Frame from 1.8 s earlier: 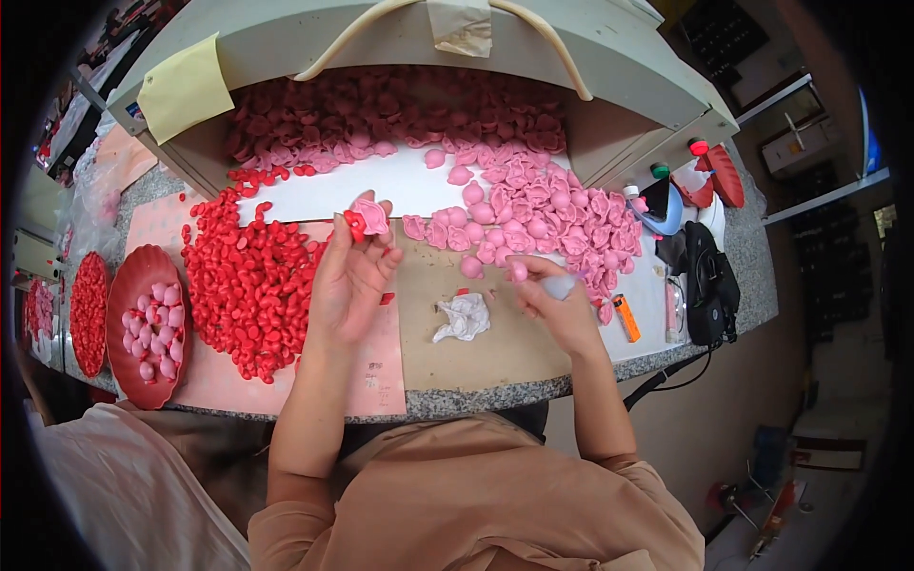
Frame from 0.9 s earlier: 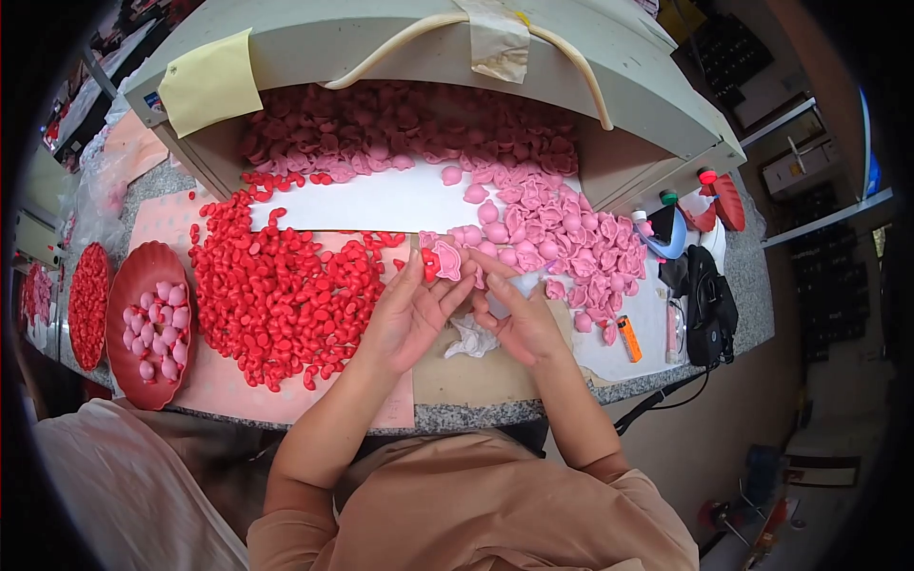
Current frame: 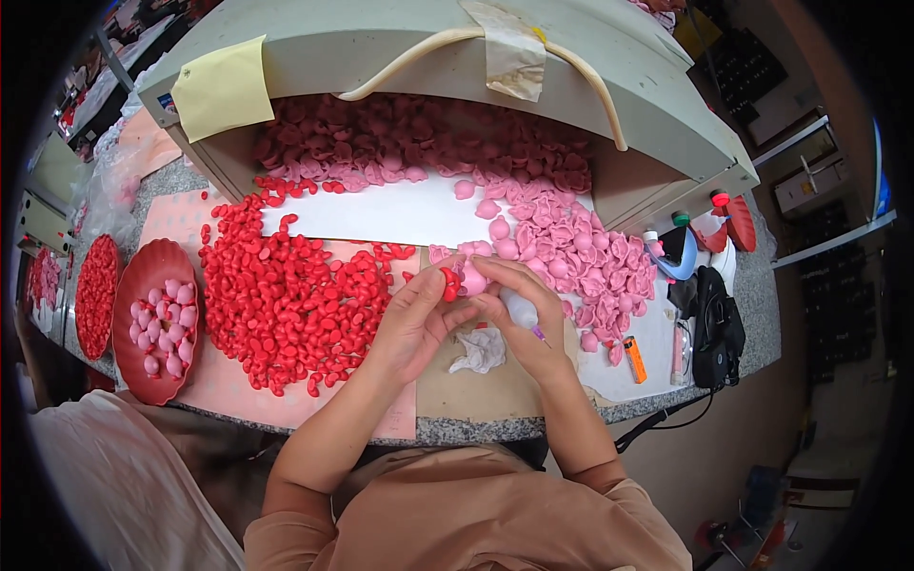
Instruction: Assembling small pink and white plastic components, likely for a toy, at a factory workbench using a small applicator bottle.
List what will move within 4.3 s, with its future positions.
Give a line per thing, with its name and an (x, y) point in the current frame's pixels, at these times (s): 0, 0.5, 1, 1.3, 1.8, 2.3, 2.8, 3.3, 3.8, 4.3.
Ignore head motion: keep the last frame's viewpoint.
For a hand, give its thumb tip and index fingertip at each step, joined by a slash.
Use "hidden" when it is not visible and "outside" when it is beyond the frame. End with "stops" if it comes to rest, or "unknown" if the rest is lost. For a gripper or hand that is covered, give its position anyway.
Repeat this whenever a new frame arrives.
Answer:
small glue bottle with purple nozzle: (521, 311) (510, 314) (512, 312) (516, 326) (513, 339) (512, 339) (514, 336) (518, 341) stops
pink half shell with red feet: (454, 281) (455, 284) (460, 296) (465, 305) (463, 316) stops
pink plastic half shell: (473, 280) (466, 282) (465, 292) (469, 301) (467, 313) (465, 313) stops
left hand: (431, 273)/(457, 257) (435, 275)/(459, 258) (461, 310)/(459, 268) (461, 323)/(459, 284) (458, 333)/(456, 301) (449, 332)/(450, 300) (433, 333)/(435, 295) (436, 329)/(440, 294) stops
right hand: (476, 304)/(479, 265) (472, 302)/(471, 267) (467, 318)/(473, 275) (466, 328)/(473, 285) (463, 335)/(472, 294) (464, 337)/(473, 295) (461, 339)/(466, 302) (466, 331)/(467, 303) stops

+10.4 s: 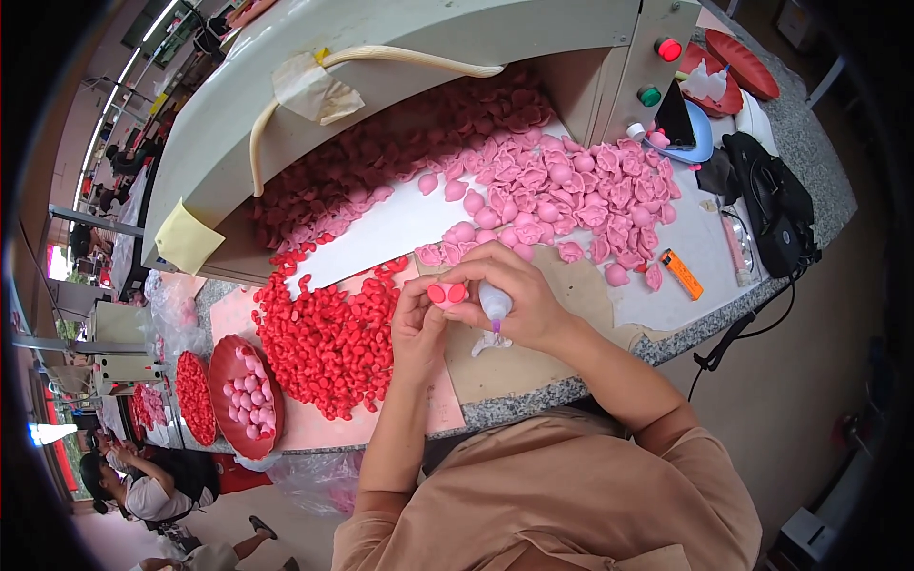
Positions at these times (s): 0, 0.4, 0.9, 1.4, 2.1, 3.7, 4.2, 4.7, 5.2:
small glue bottle with purple nozzle: (494, 301) (496, 298) (499, 295) (504, 290) (535, 261) (465, 279) (476, 248) (488, 247) (474, 261)
pink half shell with red feet: (446, 294) (440, 289) (444, 292) (449, 297) (464, 274) hidden hidden hidden hidden
pink plastic half shell: (446, 297) (448, 291) (451, 294) (456, 299) (470, 278) hidden hidden hidden hidden
pink plastic half shell: hidden hidden hidden hidden hidden (318, 275) (402, 272) (424, 272) (403, 274)
red plastic foot piece: hidden hidden hidden hidden hidden hidden (442, 246) (451, 255) (431, 270)
left hand: (441, 308)/(434, 276) (437, 300)/(439, 268) (453, 306)/(437, 269) (458, 312)/(446, 278) (462, 298)/(445, 266) (306, 277)/(309, 250) (403, 260)/(412, 253) (428, 266)/(441, 259) (392, 277)/(406, 258)
right hand: (452, 318)/(451, 280) (453, 311)/(449, 274) (461, 305)/(454, 283) (462, 308)/(460, 294) (494, 265)/(484, 255) (443, 284)/(436, 273) (443, 257)/(439, 240) (450, 256)/(445, 236) (433, 274)/(427, 256)

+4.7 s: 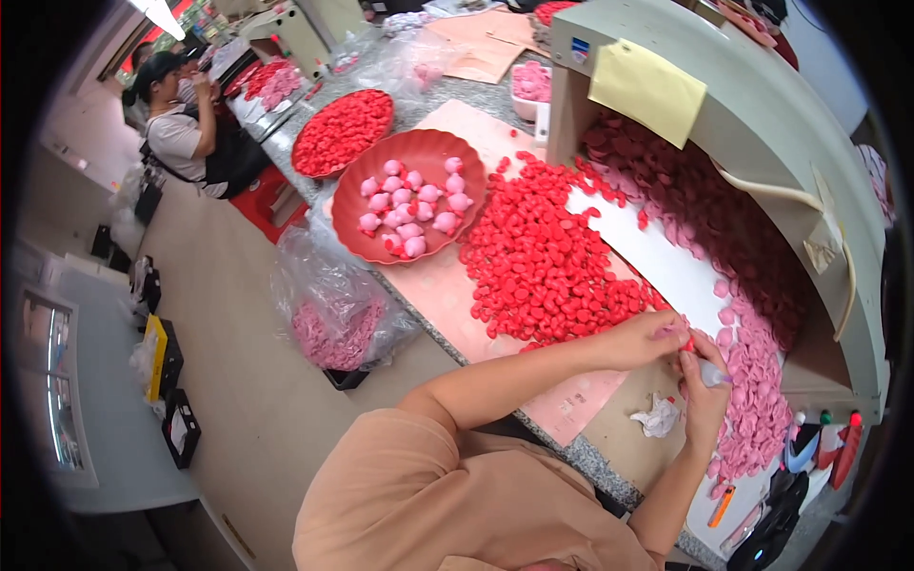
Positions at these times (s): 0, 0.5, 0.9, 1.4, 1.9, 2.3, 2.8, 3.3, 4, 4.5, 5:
small glue bottle with purple nozzle: (711, 373) (699, 370) (686, 361) (689, 365) (688, 373) (696, 373) (699, 373) (694, 366) (687, 369) (689, 365) (727, 352)
pink plastic half shell: (668, 333) (663, 318) (662, 326) (666, 333) (669, 342) hidden hidden hidden hidden (663, 305) (665, 313)
red plastic foot piece: (688, 345) (675, 339) (666, 335) (670, 341) (673, 348) (683, 347) (684, 353) (678, 347) (671, 331) (665, 319) (654, 312)
left hand: (682, 338)/(683, 340) (663, 314)/(669, 310) (666, 326)/(674, 316) (664, 332)/(675, 324) (664, 334)/(679, 332) (664, 335)/(655, 330) (672, 342)/(655, 343) (669, 344)/(652, 342) (668, 341)/(661, 338) (660, 318)/(667, 290) (650, 291)/(666, 296)
right hand: (692, 348)/(696, 330) (678, 345)/(679, 326) (666, 343)/(662, 326) (669, 347)/(662, 339) (665, 350)/(660, 340) (674, 349)/(675, 338) (671, 351)/(671, 348) (674, 347)/(672, 346) (677, 349)/(674, 346) (686, 345)/(671, 340) (728, 356)/(725, 349)

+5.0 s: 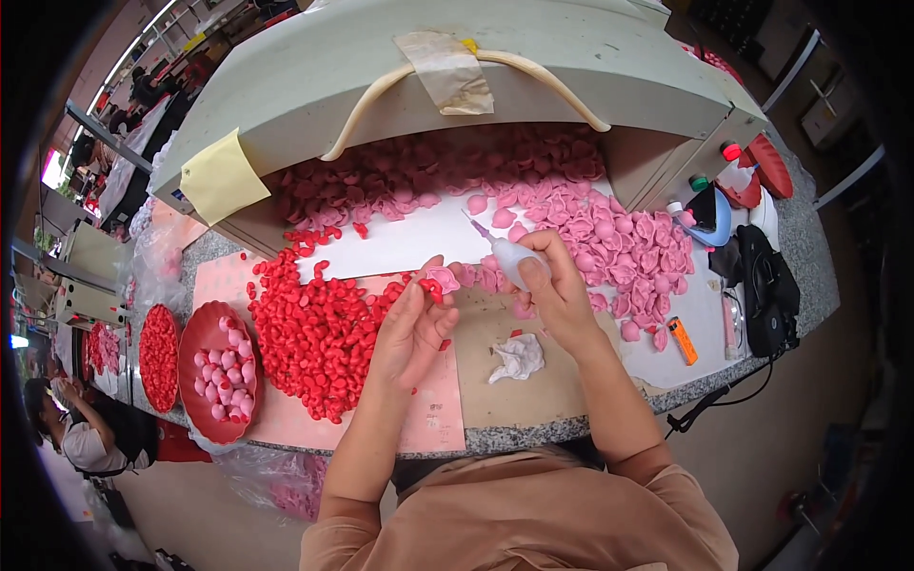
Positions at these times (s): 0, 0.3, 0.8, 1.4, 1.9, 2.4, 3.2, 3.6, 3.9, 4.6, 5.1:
small glue bottle with purple nozzle: (516, 260) (535, 266) (519, 278) (516, 278) (519, 280) (521, 280) (520, 279) (518, 282) (518, 284) (526, 282) (529, 279)
pink plastic half shell: (443, 280) (447, 294) (455, 300) (456, 301) (457, 305) (455, 303) (454, 301) (453, 298) (453, 296) (456, 285) (451, 283)
red plastic foot piece: (431, 288) (431, 295) (440, 298) (441, 299) (442, 300) (442, 300) (439, 299) (438, 299) (438, 297) (454, 299) (456, 295)
left hand: (406, 281)/(436, 263) (416, 288)/(443, 274) (424, 289)/(448, 279) (426, 289)/(450, 280) (429, 291)/(453, 284) (428, 291)/(452, 286) (425, 289)/(452, 284) (424, 290)/(451, 282) (425, 291)/(450, 278) (442, 303)/(445, 270) (447, 309)/(441, 269)
right hand: (516, 265)/(514, 258) (529, 265)/(532, 259) (504, 280)/(517, 274) (501, 284)/(515, 275) (500, 284)/(516, 277) (501, 283)/(516, 277) (499, 284)/(514, 276) (497, 287)/(512, 275) (496, 288)/(513, 276) (501, 288)/(519, 275) (504, 282)/(521, 272)

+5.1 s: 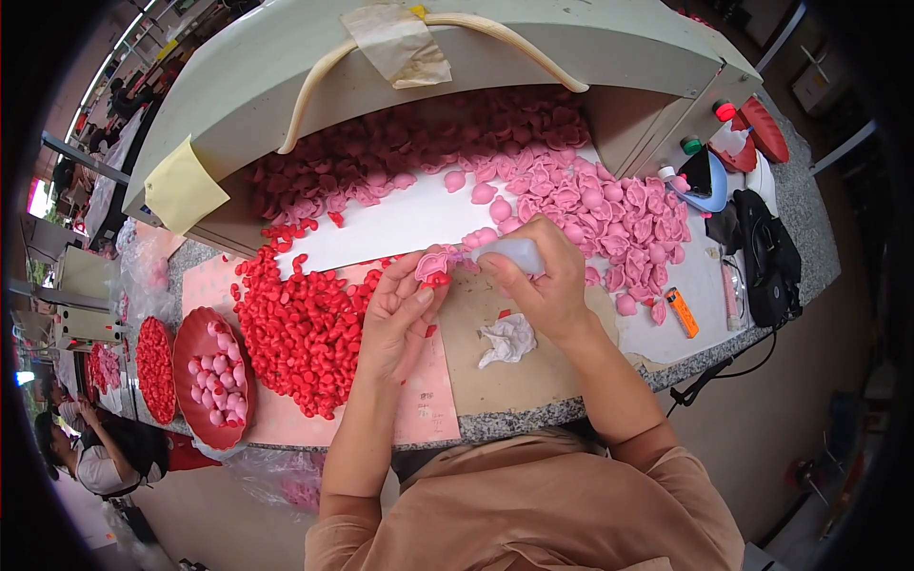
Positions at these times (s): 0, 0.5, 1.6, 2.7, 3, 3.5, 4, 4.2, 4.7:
small glue bottle with purple nozzle: (511, 257) (512, 256) (502, 267) (511, 254) (537, 222) (527, 270) (490, 294) (514, 305) (502, 310)
pink plastic half shell: (431, 266) (428, 263) (424, 261) (426, 259) (390, 257) (368, 251) (382, 246) stops
red plastic foot piece: (437, 278) (435, 276) (431, 273) (430, 272) (382, 268) (364, 263) (376, 255) stops
pink plastic half shell: (507, 288) (507, 288) (507, 288) (507, 288) (507, 288) (495, 281) (449, 311) (460, 320) (470, 301)
left hand: (429, 293)/(419, 252) (426, 292)/(417, 252) (421, 288)/(411, 250) (414, 281)/(412, 248) (366, 271)/(382, 241) (346, 267)/(364, 236) (358, 261)/(375, 230) stops
right hand: (484, 261)/(502, 250) (491, 255)/(506, 247) (474, 276)/(495, 257) (493, 253)/(508, 248) (519, 223)/(529, 213) (526, 284)/(524, 261) (468, 307)/(468, 298) (490, 315)/(485, 301) (490, 319)/(473, 292)

